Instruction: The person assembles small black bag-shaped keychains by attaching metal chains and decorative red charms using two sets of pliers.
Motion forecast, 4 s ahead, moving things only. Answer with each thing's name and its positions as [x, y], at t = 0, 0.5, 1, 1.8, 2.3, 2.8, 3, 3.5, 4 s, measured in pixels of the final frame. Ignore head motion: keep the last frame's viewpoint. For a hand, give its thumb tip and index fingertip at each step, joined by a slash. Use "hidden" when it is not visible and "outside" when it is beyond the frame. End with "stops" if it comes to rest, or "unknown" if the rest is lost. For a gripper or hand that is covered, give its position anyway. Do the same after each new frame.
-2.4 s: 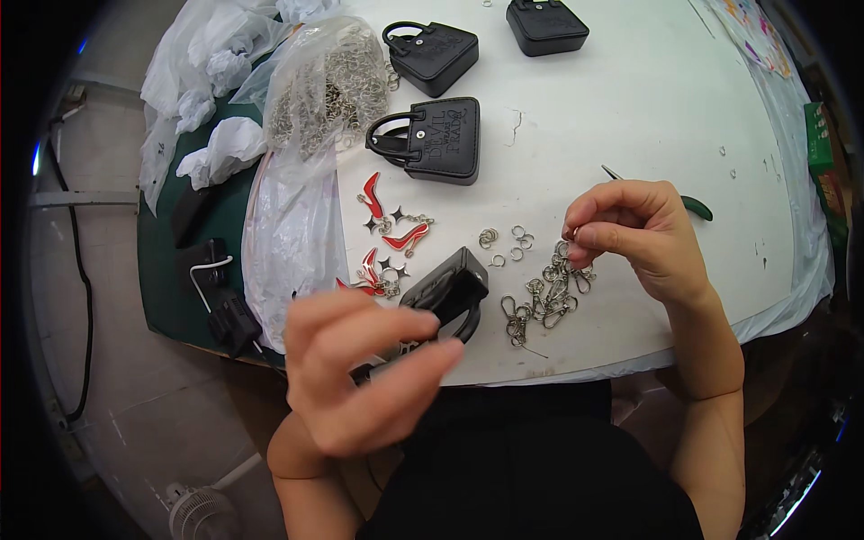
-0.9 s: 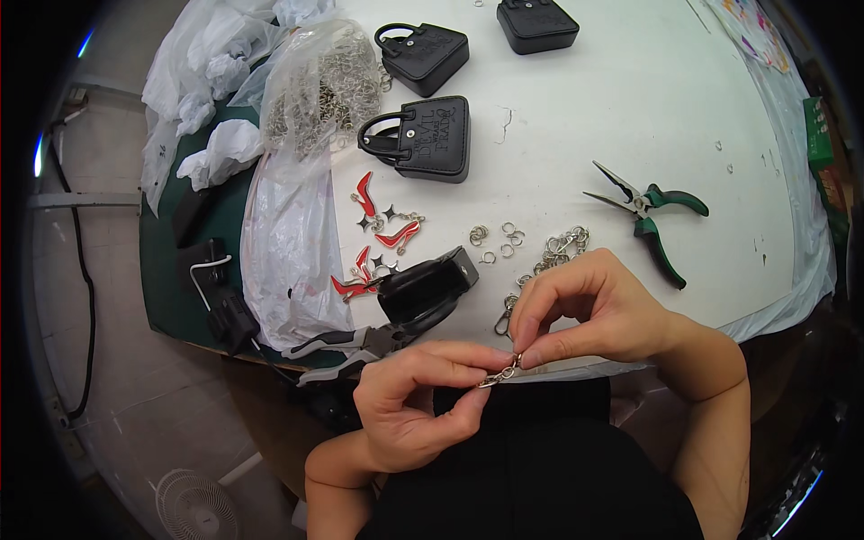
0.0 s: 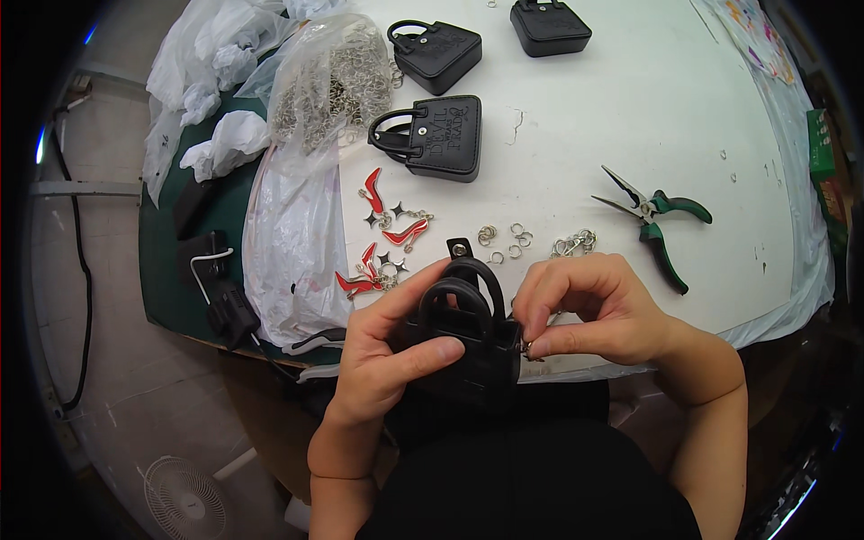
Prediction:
small black handbag: [459, 344] [459, 351] [469, 342] [467, 353] [476, 343] [466, 344] [468, 339] [455, 354] [441, 358]
green-handled needle-nose pliers: [649, 211] [649, 211] [649, 211] [649, 211] [649, 211] [649, 211] [648, 213] [625, 298] [557, 368]
grey and black pliers: [324, 354] [324, 354] [324, 354] [355, 374] [403, 381] [401, 371] [367, 363] [347, 361] [345, 371]
silver clasp with short chain: [529, 350] hidden hidden hidden hidden [525, 354] [510, 342] [503, 343] [511, 347]
left hand: [454, 356]/[450, 263] [466, 373]/[450, 273] [457, 364]/[427, 310] [361, 383]/[324, 381] [366, 410]/[343, 382] [356, 392]/[342, 370] [348, 377]/[334, 344] [334, 363]/[324, 337] [336, 373]/[320, 349]
right hand: [532, 357]/[535, 340] [524, 363]/[529, 350] [515, 325]/[520, 313] [503, 348]/[522, 342] [507, 364]/[526, 357] [522, 357]/[535, 325] [654, 258]/[683, 180] [628, 336]/[642, 265] [591, 394]/[590, 319]

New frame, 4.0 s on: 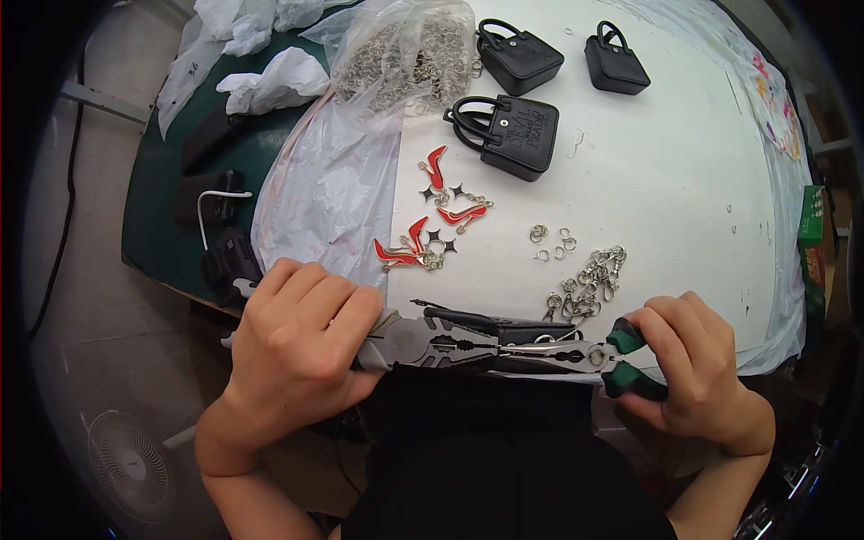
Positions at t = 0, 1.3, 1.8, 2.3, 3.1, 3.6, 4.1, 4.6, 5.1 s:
small black handbag: [510, 335] [508, 303] [506, 306] [506, 306] [506, 306] [506, 306] [506, 306] [513, 312] [510, 294]
green-handled needle-nose pliers: [603, 356] [656, 251] [670, 221] stops
grey and black pliers: [402, 340] [436, 327] stops
red high-heel charm: [462, 215] [462, 215] [462, 215] [470, 220] [507, 261] [519, 229] [477, 254] hidden hidden
silver clasp with short chain: [551, 339] [545, 285] [532, 307] [532, 307] hidden hidden hidden hidden hidden
left hand: [362, 347]/[361, 315] [455, 331]/[476, 282] [428, 284]/[441, 234] [464, 230]/[468, 212] [491, 275]/[494, 258] [510, 267]/[504, 226] [497, 282]/[483, 223] [518, 375]/[499, 330] [494, 279]/[496, 251]
right hand: [615, 389]/[633, 315] [653, 290]/[668, 239] [572, 240]/[564, 223] [572, 254]/[568, 243] [540, 290]/[539, 272] [565, 230]/[565, 225] [566, 226]/[564, 230] [523, 304]/[524, 286] [555, 307]/[556, 304]

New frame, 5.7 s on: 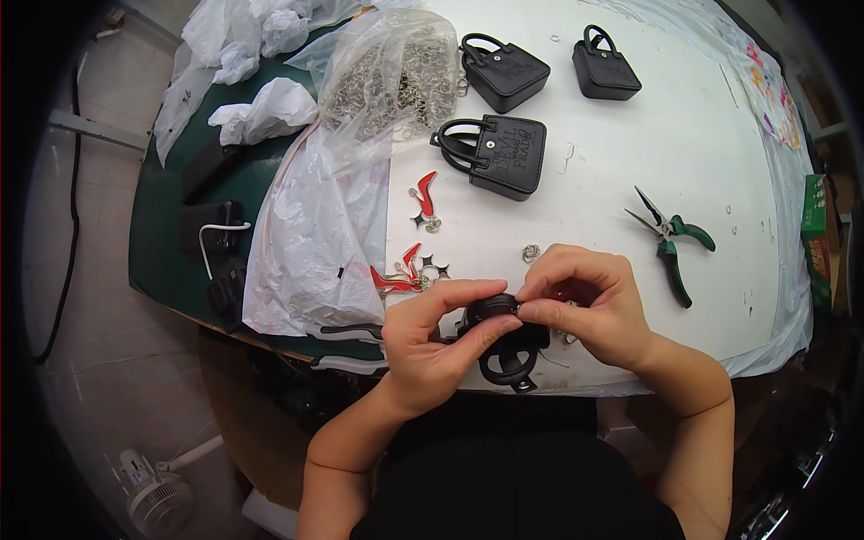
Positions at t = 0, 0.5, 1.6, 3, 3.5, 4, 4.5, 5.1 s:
small black handbag: [504, 337] [513, 329] [514, 311] [530, 329] [533, 316] [514, 313] [504, 312] [498, 314]
green-handled needle-nose pliers: [666, 231] [666, 231] [666, 231] [666, 231] [666, 231] [674, 257] [606, 366] [607, 360]
grey and black pliers: [358, 348] [358, 348] [358, 348] [458, 372] [447, 357] [428, 350] stops
red high-heel charm: hidden hidden [545, 309] [547, 347] [560, 350] [544, 343] [520, 339] [523, 328]
left hand: [506, 322]/[500, 285] [513, 321]/[501, 287] [515, 371]/[502, 344] [420, 398]/[379, 372] [386, 380]/[375, 353] [371, 363]/[381, 312] [369, 365]/[368, 318] [379, 364]/[381, 313]
right hand: [523, 311]/[520, 297] [525, 313]/[520, 291] [553, 333]/[564, 324] [560, 382]/[568, 369] [622, 313]/[656, 254] [666, 305]/[680, 257] [631, 385]/[646, 318] [618, 386]/[632, 331]

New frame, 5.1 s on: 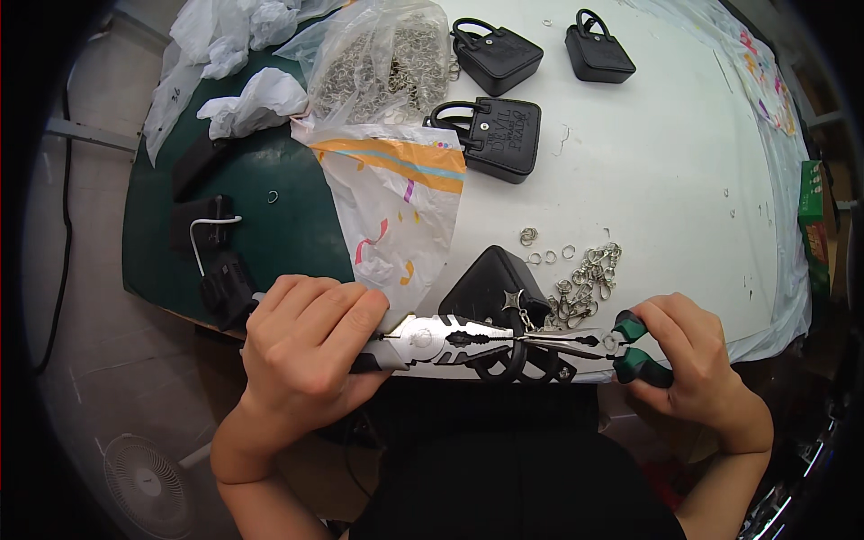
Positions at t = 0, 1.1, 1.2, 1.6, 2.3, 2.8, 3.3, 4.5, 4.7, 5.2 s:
small black handbag: [497, 300] [480, 332] [471, 328] [461, 305] hidden hidden hidden hidden hidden hidden
small black handbag: [499, 139] [499, 139] [499, 139] [499, 139] [499, 139] [499, 139] [499, 139] [511, 139] [486, 273] [526, 333]
green-handled needle-nose pliers: [610, 344] [685, 220] [681, 212] stops
grey and black pliers: [420, 339] [377, 348] stops
red high-heel charm: [524, 313] [519, 314] [493, 286] [487, 274] hidden hidden hidden hidden hidden hidden
silver clasp with short chain: hidden [548, 317] [548, 317] [548, 317] [548, 317] [543, 311] [545, 303] [626, 267] [615, 296] hidden
left hand: [375, 356]/[376, 301] [477, 327]/[452, 326] [472, 309]/[445, 308] [461, 284]/[417, 278] [329, 394]/[306, 368] [524, 322]/[530, 305] [531, 309]/[525, 305] [464, 109]/[474, 114] [451, 174]/[468, 194] [524, 276]/[524, 263]
right hand: [622, 372]/[635, 314] [678, 249]/[700, 214] [676, 240]/[697, 205] [574, 256]/[575, 242] [600, 244]/[595, 232] [585, 291]/[581, 285] [568, 326]/[565, 311] [618, 269]/[632, 260] [615, 296]/[621, 285] [559, 368]/[574, 355]

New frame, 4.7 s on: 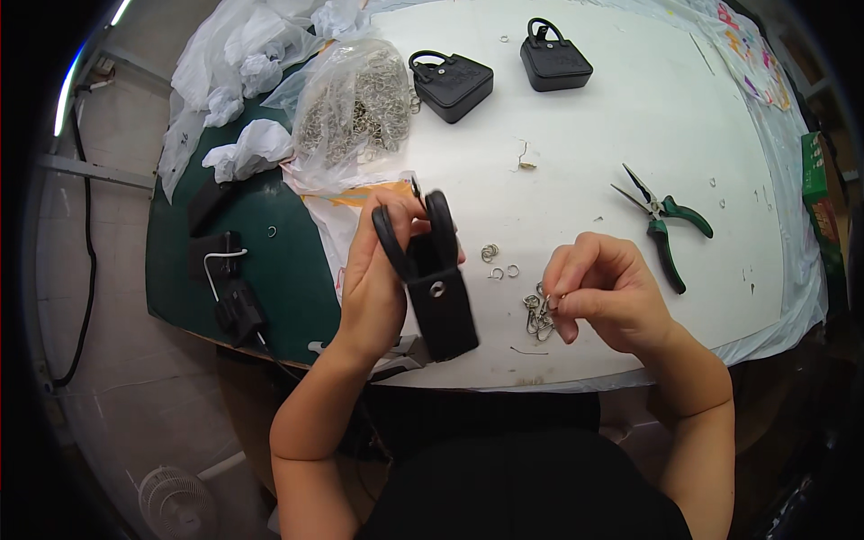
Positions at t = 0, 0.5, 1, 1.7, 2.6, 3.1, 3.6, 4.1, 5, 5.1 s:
small black handbag: [437, 290] [480, 344] [482, 344] [475, 328] [490, 326] [497, 313] [501, 304] [490, 317] [483, 344] [480, 344]
green-handled needle-nose pliers: [656, 209] [656, 209] [656, 209] [656, 209] [656, 209] [656, 209] [656, 209] [656, 209] [638, 263] [611, 325]
grey and black pliers: [402, 355] [402, 355] [402, 355] [402, 355] [361, 338] [427, 344] [432, 338] [430, 340] [397, 341] [394, 342]
silver clasp with short chain: [551, 305] hidden hidden [547, 314] hidden hidden hidden hidden [493, 339] [490, 339]
left hand: [391, 207]/[414, 221] [469, 291]/[466, 279] [491, 305]/[473, 285] [481, 350]/[447, 320] [364, 365]/[334, 365] [372, 386]/[358, 355] [364, 381]/[350, 350] [365, 376]/[358, 345] [337, 357]/[342, 310] [335, 358]/[338, 312]
right hand: [561, 305]/[566, 293] [512, 377]/[523, 364] [511, 367]/[524, 358] [521, 333]/[527, 321] [519, 343]/[536, 327] [518, 341]/[532, 328] [519, 336]/[532, 326] [512, 350]/[522, 335] [632, 314]/[643, 259] [622, 333]/[629, 275]

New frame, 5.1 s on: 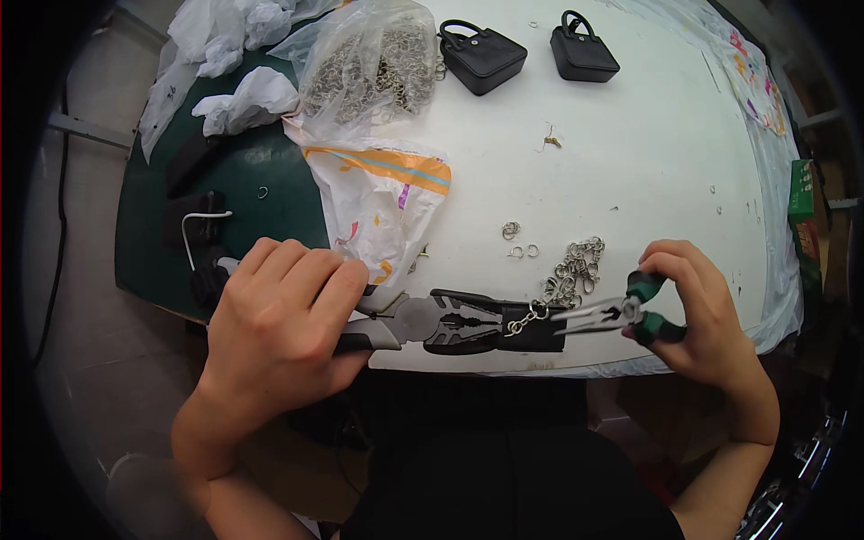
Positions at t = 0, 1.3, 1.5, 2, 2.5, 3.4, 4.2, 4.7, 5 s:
small black handbag: [506, 324] [489, 323] [487, 323] [485, 322] [484, 326] [501, 309] [465, 280] stops
green-handled needle-nose pliers: [629, 312] [601, 320] [602, 323] [601, 320] [593, 326] [623, 301] [686, 218] stops
grey and black pliers: [414, 319] [408, 325] [406, 324] [411, 330] [411, 333] [441, 328] stops
silver clasp with short chain: [528, 317] [511, 292] [512, 293] [503, 287] [503, 295] [535, 305] [510, 264] stops
white plastic sheet with colorful print: [378, 202] [378, 202] [378, 202] [378, 202] [378, 202] hidden hidden [329, 179] [305, 181]
left hand: [338, 337]/[353, 282] [329, 342]/[335, 268] [330, 343]/[332, 271] [323, 354]/[326, 284] [325, 357]/[337, 296] [494, 354]/[470, 264] [457, 305]/[471, 247] [385, 277]/[357, 226] [358, 237]/[348, 214]
right hand: [636, 320]/[652, 264] [628, 340]/[636, 289] [631, 337]/[641, 285] [641, 333]/[645, 288] [638, 336]/[641, 293] [624, 338]/[629, 286] [590, 259]/[586, 237] [558, 259]/[564, 254] [564, 274]/[572, 267]

